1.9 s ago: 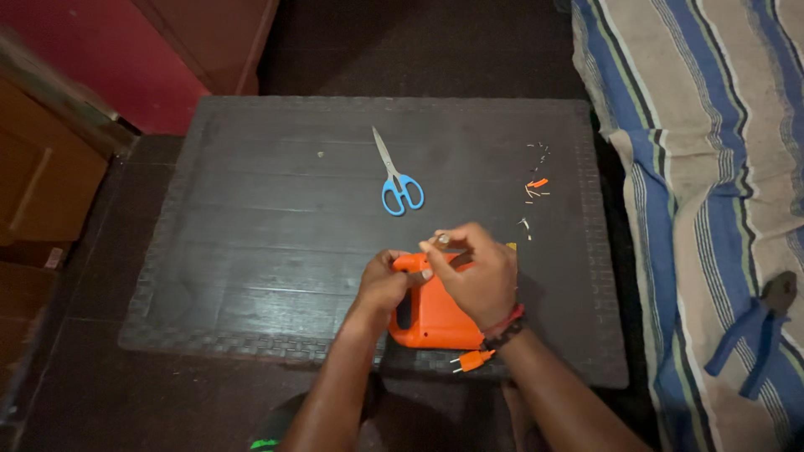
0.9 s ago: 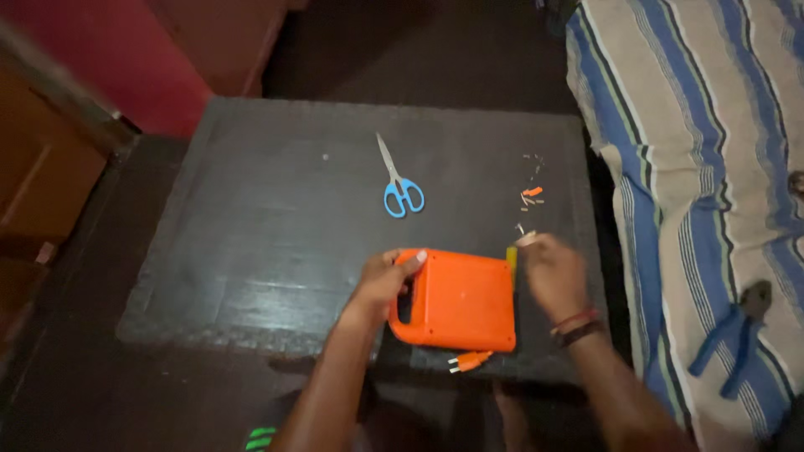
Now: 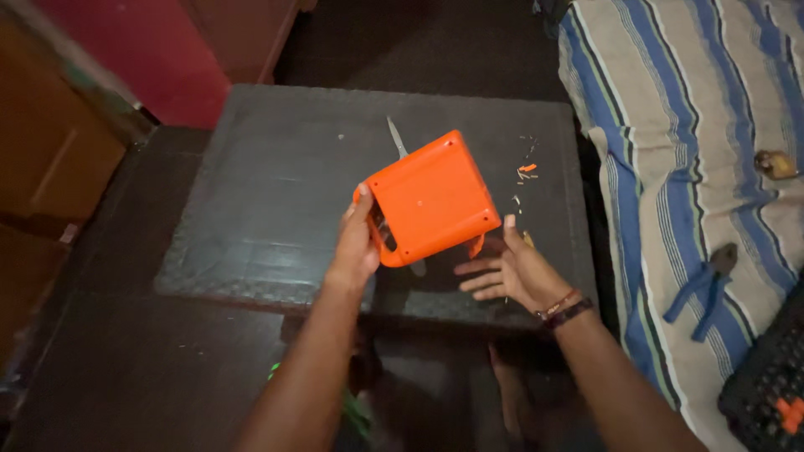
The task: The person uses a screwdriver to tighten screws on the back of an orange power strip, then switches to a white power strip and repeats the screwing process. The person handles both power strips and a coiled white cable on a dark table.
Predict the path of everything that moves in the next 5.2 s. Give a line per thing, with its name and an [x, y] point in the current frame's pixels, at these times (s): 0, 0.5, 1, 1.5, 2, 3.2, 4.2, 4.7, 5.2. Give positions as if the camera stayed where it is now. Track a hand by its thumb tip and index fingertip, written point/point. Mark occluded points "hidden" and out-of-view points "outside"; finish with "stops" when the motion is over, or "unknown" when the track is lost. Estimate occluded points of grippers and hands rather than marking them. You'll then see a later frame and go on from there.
orange and grey power strip: [427, 201] [442, 282] [432, 330] [430, 300] [414, 282] [415, 288] [431, 283] [447, 279] [437, 280]
left hand: [362, 187]/[384, 182] [347, 223]/[412, 215] [377, 287]/[393, 272] [380, 276]/[401, 266] [357, 273]/[371, 256] [394, 270]/[386, 254] [409, 276]/[372, 258] [430, 286]/[409, 260] [423, 287]/[405, 269]
right hand: [510, 215]/[479, 229] [520, 279]/[488, 251] [486, 326]/[472, 287] [449, 313]/[469, 295] [431, 290]/[439, 304] [447, 299]/[461, 264] [475, 274]/[476, 269] [487, 270]/[485, 261] [471, 278]/[476, 265]

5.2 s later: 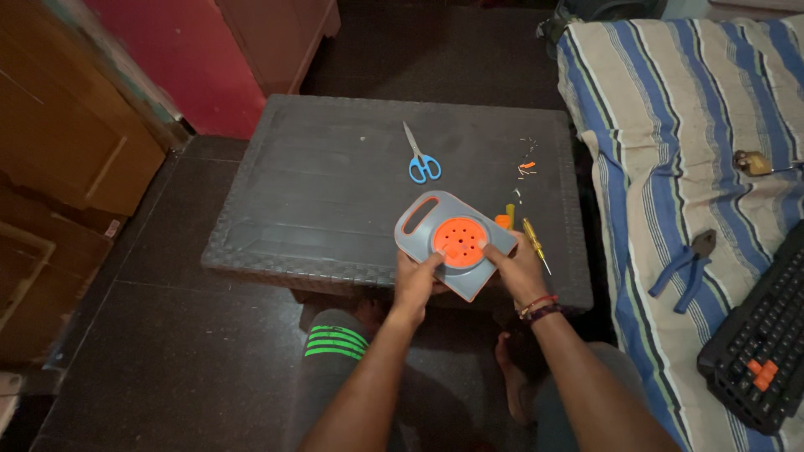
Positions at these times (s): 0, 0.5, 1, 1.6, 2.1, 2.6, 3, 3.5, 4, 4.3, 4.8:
orange and grey power strip: [454, 244] [454, 241] [491, 220] [683, 181] [684, 175] [708, 167] stops
left hand: [441, 253]/[424, 241] [440, 253]/[423, 241] [433, 243]/[421, 228] [646, 227]/[629, 193] [651, 255]/[654, 209] [799, 334]/outside outside outside outside outside outside
right hand: [482, 244]/[486, 236] [487, 249]/[496, 232] [534, 239]/[522, 225] [699, 225]/[683, 219] [693, 201]/[685, 207] [800, 310]/outside outside outside outside outside outside

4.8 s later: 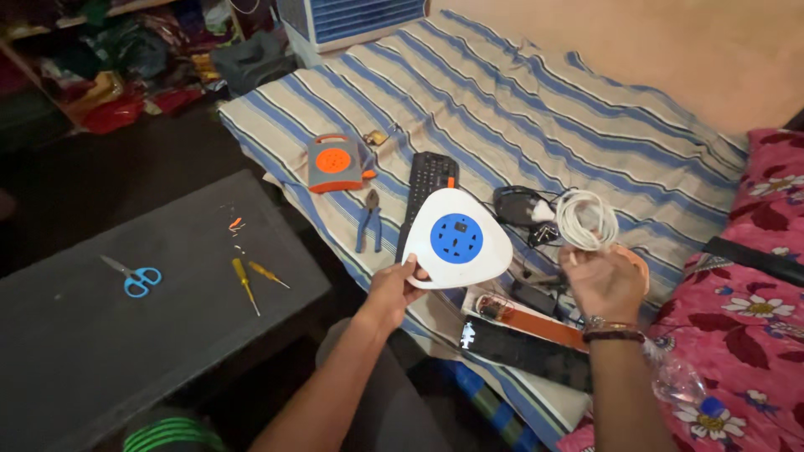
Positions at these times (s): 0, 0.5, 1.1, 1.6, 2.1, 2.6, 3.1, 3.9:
white and blue power strip: [457, 240] [435, 244] [203, 269] [120, 355] [94, 354] stops
coiled white cable: [584, 220] [557, 265] [284, 262] [182, 315] [164, 317] [186, 298] [189, 312] [153, 323]
amber tester screwdriver: [266, 272] [266, 272] [266, 272] [266, 272] [266, 272] [266, 272] [266, 272] [234, 273]
yellow screwdriver: [245, 281] [245, 281] [245, 281] [245, 281] [245, 281] [245, 281] [245, 281] [219, 281]
left hand: [412, 257]/[420, 269] [391, 266]/[401, 271] [173, 312]/[191, 316] [110, 393]/[128, 388] [172, 329]/[173, 319] [196, 309]/[211, 305] [208, 325]/[210, 315] [190, 325]/[175, 315]
right hand: [607, 246]/[601, 227] [569, 264]/[557, 241] [295, 250]/[279, 247] [197, 303]/[188, 305] [164, 313]/[174, 294] [198, 290]/[201, 272] [219, 306]/[220, 291] [240, 294]/[234, 271]

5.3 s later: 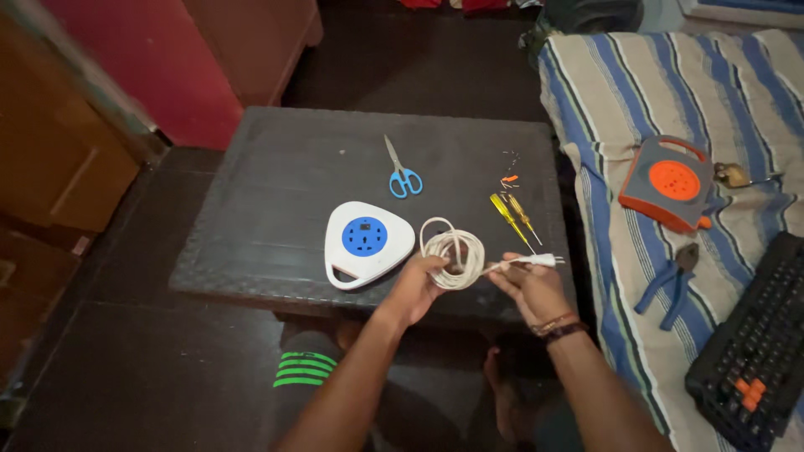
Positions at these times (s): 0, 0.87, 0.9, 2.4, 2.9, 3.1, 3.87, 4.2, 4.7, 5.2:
coiled white cable: [454, 256] [459, 253] [454, 253] [431, 247] [430, 255] [403, 249] [411, 248] [388, 242] [425, 253] [450, 238]
left hand: [446, 259]/[458, 245] [443, 262]/[441, 250] [439, 261]/[437, 249] [409, 258]/[408, 235] [416, 246]/[418, 240] [378, 226]/[400, 232] [406, 240]/[434, 249] [376, 245]/[377, 236] [404, 259]/[409, 235] [410, 245]/[412, 238]
right hand: [508, 268]/[507, 258] [491, 250]/[486, 239] [494, 249]/[488, 240] [463, 261]/[454, 239] [448, 252]/[450, 227] [473, 235]/[472, 214] [442, 269]/[428, 260] [525, 225]/[510, 230] [490, 235]/[515, 200] [470, 248]/[460, 244]

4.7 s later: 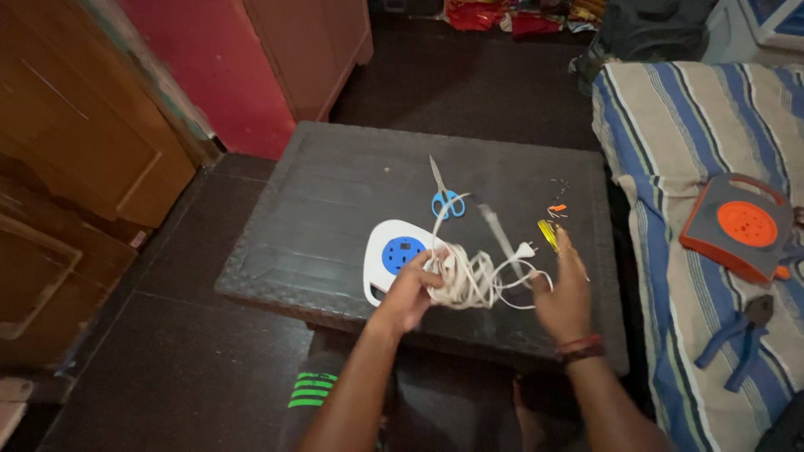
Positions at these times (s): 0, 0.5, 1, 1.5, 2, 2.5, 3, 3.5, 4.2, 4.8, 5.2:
white and blue power strip: [400, 257] [400, 257] [400, 257] [400, 257] [400, 257] [400, 257] [400, 257] [400, 257] [400, 257] [400, 257] [414, 266]
coiled white cable: [462, 276] [489, 262] [490, 259] [468, 274] [495, 273] [508, 280] [476, 277] [470, 283] [463, 232] [357, 204] [335, 230]
left hand: [440, 280]/[446, 255] [447, 267]/[449, 259] [467, 266]/[456, 239] [450, 256]/[467, 247] [465, 261]/[482, 275] [378, 236]/[357, 223] [435, 257]/[430, 253] [454, 267]/[442, 265] [464, 228]/[470, 223] [378, 222]/[351, 187] [408, 313]/[381, 275]
right hand: [533, 263]/[563, 229] [510, 275]/[499, 270] [512, 268]/[496, 274] [484, 307]/[468, 267] [521, 266]/[525, 266] [582, 252]/[557, 250] [537, 267]/[537, 262] [495, 306]/[531, 285] [484, 282]/[480, 249] [507, 278]/[520, 244] [518, 282]/[529, 265]

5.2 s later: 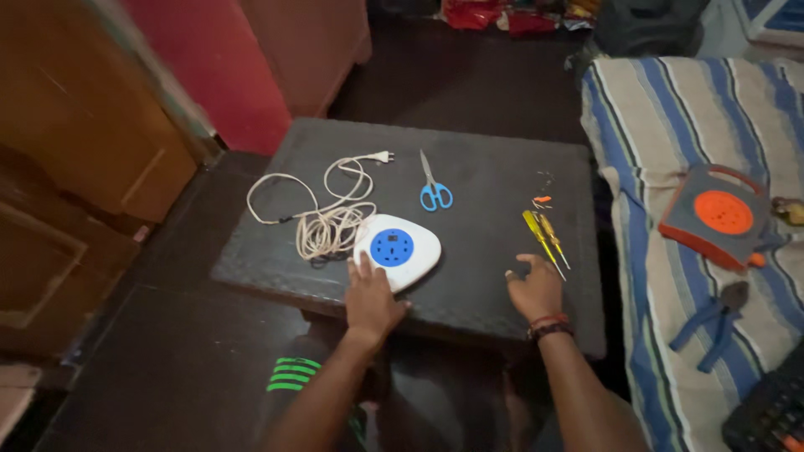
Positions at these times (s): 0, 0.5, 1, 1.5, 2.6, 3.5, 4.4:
white and blue power strip: [394, 252] [422, 266] [495, 258] [474, 236] [485, 205] [454, 230] [481, 212]
amber tester screwdriver: [551, 236] [551, 236] [551, 236] [551, 236] [551, 236] [486, 246] [464, 236]
left hand: [403, 304]/[378, 268] [397, 293]/[390, 284] [419, 267]/[423, 274] [433, 288]/[442, 272] [444, 270]/[443, 260] [442, 295]/[440, 291] [439, 278]/[442, 272]
right hand: [510, 275]/[521, 258] [520, 287]/[538, 264] [537, 284]/[549, 268] [566, 253]/[560, 249] [570, 235]/[570, 233] [476, 250]/[495, 229] [462, 237]/[469, 217]

